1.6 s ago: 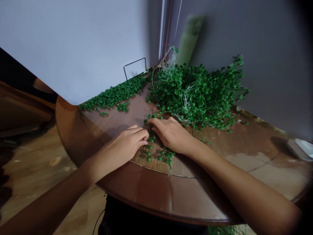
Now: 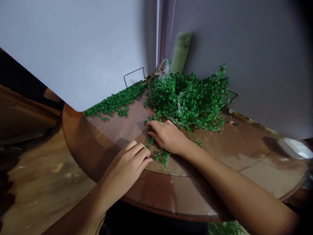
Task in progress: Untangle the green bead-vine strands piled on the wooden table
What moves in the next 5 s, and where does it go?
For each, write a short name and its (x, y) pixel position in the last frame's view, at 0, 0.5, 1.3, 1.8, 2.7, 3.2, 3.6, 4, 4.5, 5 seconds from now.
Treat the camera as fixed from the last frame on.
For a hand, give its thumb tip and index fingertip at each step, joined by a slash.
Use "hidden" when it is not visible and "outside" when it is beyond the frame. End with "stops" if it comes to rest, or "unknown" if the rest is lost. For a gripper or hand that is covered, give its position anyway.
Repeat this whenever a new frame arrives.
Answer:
green bead-vine sprig: (156, 149) (154, 146) (155, 148) (155, 148) (158, 164) (151, 162) (151, 162) (153, 160) (152, 161) (158, 168)
left hand: (152, 159)/(149, 163) (135, 152)/(135, 155) (126, 157)/(129, 161) (105, 122)/(107, 118) (135, 150)/(138, 153) (138, 151)/(139, 154) (132, 155)/(138, 156) (113, 148)/(116, 149) (142, 148)/(140, 149) (146, 149)/(147, 151)
right hand: (150, 132)/(147, 127) (150, 133)/(148, 128) (150, 131)/(151, 131) (150, 133)/(151, 130) (151, 142)/(151, 143) (144, 146)/(143, 149) (145, 147)/(143, 151) (148, 143)/(147, 149) (146, 144)/(148, 147) (150, 145)/(148, 149)

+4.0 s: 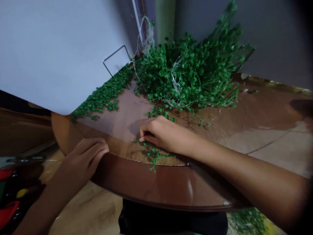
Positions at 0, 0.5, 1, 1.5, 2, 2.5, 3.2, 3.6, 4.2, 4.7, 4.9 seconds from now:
green bead-vine sprig: (153, 153) (151, 154) (159, 161) (159, 161) (161, 163) (163, 162) (163, 163) (161, 161) (166, 161) stops
left hand: (105, 148)/(110, 149) (136, 143)/(134, 145) (141, 143)/(144, 145) (141, 144)/(145, 147) (136, 151)/(142, 152) (96, 130)/(98, 130) (150, 146)/(151, 149) unknown
right hand: (144, 136)/(144, 142) (142, 136)/(145, 140) (146, 137)/(145, 142) (146, 137)/(148, 143) (146, 137)/(149, 143) (144, 140)/(145, 144) (150, 139)/(147, 145) (150, 143)/(148, 146) (151, 139)/(152, 142) (143, 129)/(140, 130) (146, 128)/(145, 129)

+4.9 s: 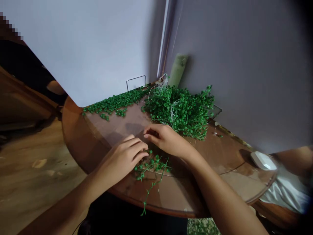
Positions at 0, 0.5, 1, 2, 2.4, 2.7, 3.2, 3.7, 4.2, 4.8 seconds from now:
green bead-vine sprig: (152, 164) (150, 165) (149, 160) (143, 144) (132, 163) (135, 141) (147, 130) (149, 125) (149, 121) (122, 137)
left hand: (144, 150)/(144, 152) (147, 144)/(147, 148) (143, 139)/(143, 142) (150, 124)/(147, 130) (131, 97)/(133, 96) (125, 90)/(127, 88) (151, 121)/(147, 123) (149, 118)/(151, 119) (147, 119)/(151, 120) (132, 98)/(134, 94)
right hand: (145, 137)/(144, 137) (153, 152)/(154, 149) (152, 150)/(155, 144) (150, 131)/(153, 140) (135, 151)/(138, 156) (143, 129)/(150, 140) (152, 116)/(147, 126) (152, 122)/(151, 130) (150, 126)/(149, 132) (134, 140)/(137, 148)

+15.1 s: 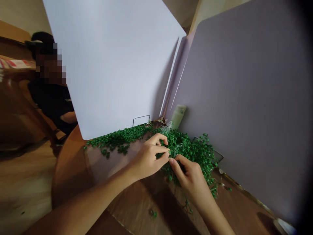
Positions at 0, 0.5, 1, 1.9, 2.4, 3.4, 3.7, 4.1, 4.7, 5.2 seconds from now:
green bead-vine sprig: (170, 163) (142, 179) (172, 164) (175, 162) (172, 161) (153, 179) (161, 167) (165, 165) (171, 165) (174, 167)
left hand: (168, 152)/(165, 161) (137, 122)/(140, 126) (132, 124)/(135, 119) (175, 161)/(165, 164) (165, 153)/(167, 159) (138, 121)/(139, 126) (125, 121)/(121, 110) (130, 122)/(132, 119) (172, 161)/(160, 162) (179, 179)/(159, 172)
right hand: (170, 159)/(178, 173) (150, 181)/(157, 195) (176, 153)/(174, 165) (177, 156)/(175, 161) (168, 157)/(172, 167) (152, 176)/(162, 195) (162, 162)/(158, 171) (166, 158)/(159, 164) (173, 158)/(179, 180) (178, 156)/(185, 177)

